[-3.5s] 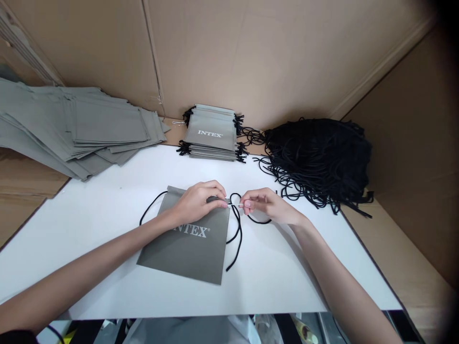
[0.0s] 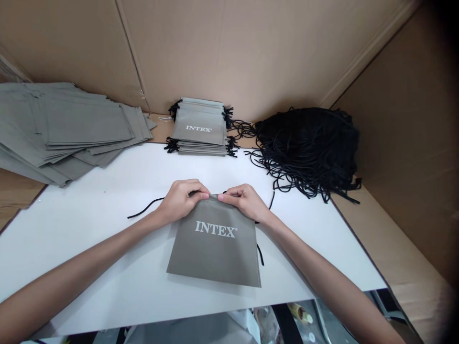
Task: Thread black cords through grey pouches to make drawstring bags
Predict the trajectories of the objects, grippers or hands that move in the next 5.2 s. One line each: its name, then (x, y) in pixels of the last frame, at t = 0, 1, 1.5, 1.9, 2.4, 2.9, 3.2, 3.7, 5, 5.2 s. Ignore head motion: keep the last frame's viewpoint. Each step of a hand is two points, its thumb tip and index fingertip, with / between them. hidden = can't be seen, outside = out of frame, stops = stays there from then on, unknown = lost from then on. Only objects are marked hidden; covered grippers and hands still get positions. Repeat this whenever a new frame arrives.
grey INTEX pouch: (215, 237) (216, 232) (207, 207) (204, 211) (217, 216) (208, 211) (211, 210) (222, 258) (216, 202) (216, 199)
black cord: (260, 254) (259, 252) (253, 241) (253, 239) (257, 248) (254, 239) (254, 239) (161, 233) (256, 239) (257, 239)
thin white threading tool: hidden hidden (247, 181) (250, 183) (252, 183) (246, 180) (247, 178) (233, 199) (257, 175) (259, 169)
left hand: (207, 193)/(210, 198) (206, 187)/(203, 194) (195, 171)/(193, 173) (194, 175)/(192, 176) (202, 184)/(200, 182) (197, 179)/(192, 174) (197, 178)/(193, 173) (206, 190)/(203, 184) (195, 177)/(196, 165) (194, 174)/(193, 162)
right hand: (217, 196)/(230, 208) (221, 193)/(227, 204) (251, 183)/(251, 186) (258, 184)/(258, 189) (257, 183)/(254, 188) (254, 174)/(250, 181) (254, 176)/(254, 178) (238, 190)/(236, 195) (260, 172)/(261, 178) (267, 166)/(266, 170)

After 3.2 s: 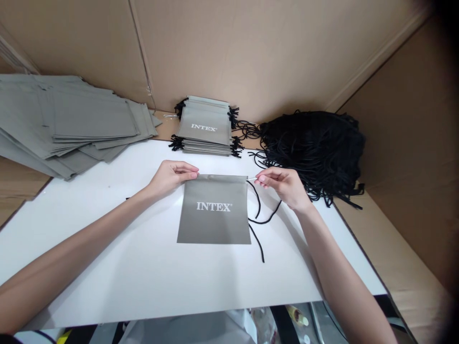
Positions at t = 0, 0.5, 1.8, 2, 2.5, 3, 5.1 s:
grey INTEX pouch: (214, 208) (224, 256) (220, 201) (220, 198) (219, 197) (220, 201) (321, 304)
black cord: (257, 239) (164, 229) (261, 238) (261, 238) (260, 239) (261, 240) (289, 237)
thin white threading tool: (252, 179) (237, 198) (262, 175) (264, 170) (263, 172) (260, 175) hidden
left hand: (202, 176)/(198, 171) (211, 188)/(207, 182) (200, 175)/(201, 163) (199, 172)/(198, 160) (198, 171)/(197, 159) (200, 173)/(201, 163) unknown
right hand: (259, 177)/(258, 179) (242, 189)/(240, 194) (265, 173)/(265, 179) (273, 167)/(270, 171) (269, 172)/(269, 182) (261, 177)/(262, 186) (332, 252)/(325, 258)

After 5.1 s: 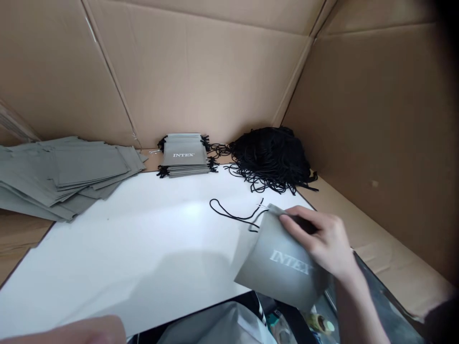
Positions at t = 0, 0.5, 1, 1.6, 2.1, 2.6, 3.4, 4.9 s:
grey INTEX pouch: (285, 260) (333, 304) (328, 331) (291, 313) (267, 308) (242, 292) (237, 275) (229, 246)
black cord: (257, 220) (280, 260) (292, 258) (259, 254) (235, 250) (216, 239) (201, 239) (192, 224)
black cord: (233, 215) (233, 215) (251, 219) (249, 243) (225, 236) (204, 233) (191, 249) (190, 219)
right hand: (281, 219)/(283, 228) (330, 246)/(329, 252) (331, 269)/(319, 273) (300, 273)/(284, 272) (270, 264)/(259, 263) (244, 248)/(237, 248) (226, 235)/(224, 238) (217, 209)/(220, 218)

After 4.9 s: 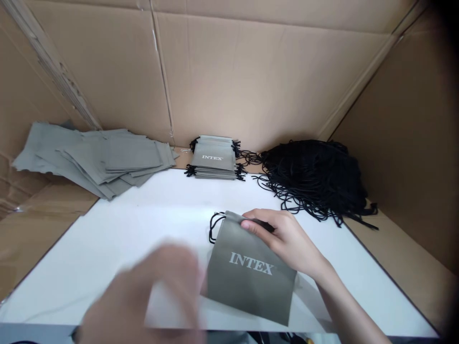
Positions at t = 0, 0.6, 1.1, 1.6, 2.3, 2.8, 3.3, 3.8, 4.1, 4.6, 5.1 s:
grey INTEX pouch: (251, 266) (251, 261) (255, 289) (252, 277) (240, 254) (228, 246) (223, 245) (217, 243) (211, 240) (200, 233) (197, 239)
black cord: (213, 229) (213, 226) (208, 262) (202, 251) (197, 234) (185, 226) (180, 225) (177, 222) (166, 226) (159, 217) (153, 224)
black cord: (212, 224) (211, 220) (205, 255) (198, 249) (195, 232) (183, 225) (177, 224) (262, 231) (164, 226) (158, 216) (149, 224)
thin white threading tool: hidden hidden hidden hidden hidden hidden (258, 214) (262, 214) (265, 209) (269, 201) (271, 210)
right hand: (243, 220)/(244, 231) (243, 215)/(246, 230) (236, 243)/(233, 249) (231, 233)/(227, 237) (231, 215)/(230, 209) (264, 209)/(265, 221) (263, 213)/(263, 221) (271, 212)/(275, 220) (286, 213)/(289, 221) (305, 210)/(307, 217) (312, 217)/(313, 225)

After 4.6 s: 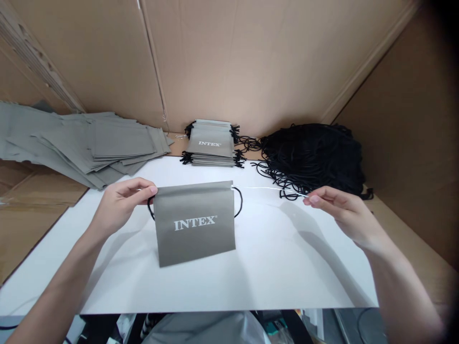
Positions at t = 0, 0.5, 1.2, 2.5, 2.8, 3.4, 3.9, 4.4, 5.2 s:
grey INTEX pouch: (195, 224) (192, 229) (179, 227) (180, 223) stops
black cord: (151, 207) (145, 215) (136, 207) (146, 206) stops
black cord: (150, 206) (141, 215) (233, 197) (217, 193) (223, 193) (216, 187) stops
thin white threading tool: (267, 188) (269, 197) (283, 199) (243, 187) (246, 184) stops
left hand: (161, 190)/(157, 199) (160, 193)/(156, 198) (144, 192)/(142, 194) (205, 205)/(204, 213) (217, 198)/(217, 202) (208, 178)/(211, 186) (211, 182)/(210, 183) (214, 186)/(212, 186) (217, 188)/(213, 188)
right hand: (305, 198)/(305, 204) (311, 204)/(311, 212) (324, 206)/(326, 213) (278, 194)/(277, 199) (276, 194)/(276, 201) stops

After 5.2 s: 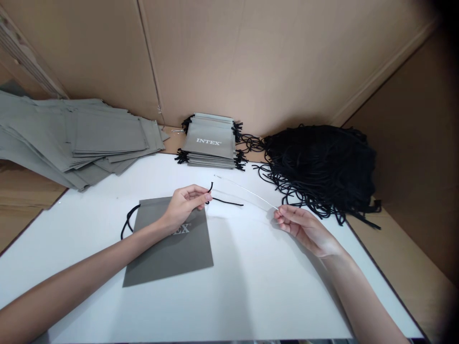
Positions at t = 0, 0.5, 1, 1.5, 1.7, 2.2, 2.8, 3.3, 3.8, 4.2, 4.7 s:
black cord: (214, 198) (215, 198) (214, 199) (214, 198) (216, 199) (223, 201) (219, 214) (215, 206) (217, 229) (215, 226) (219, 231)
thin white threading tool: (247, 188) (246, 192) (245, 193) (246, 202) (246, 206) (246, 212) (248, 212) (242, 211) (244, 208) (243, 208) (229, 214)
left hand: (214, 196)/(210, 195) (213, 195)/(208, 194) (213, 196)/(207, 195) (213, 193)/(210, 191) (214, 192)/(212, 192) (220, 195)/(222, 196) (231, 206)/(232, 206) (229, 185)/(228, 189) (212, 219)/(214, 222) (213, 215)/(213, 213) (214, 213)/(211, 214)
right hand: (279, 209)/(278, 215) (279, 210)/(278, 216) (279, 210)/(278, 216) (277, 214)/(277, 219) (276, 215)/(277, 221) (272, 214)/(279, 225) (273, 218)/(276, 226) (275, 219)/(276, 226) (278, 209)/(277, 214) (275, 209)/(275, 212) (246, 219)/(249, 231)

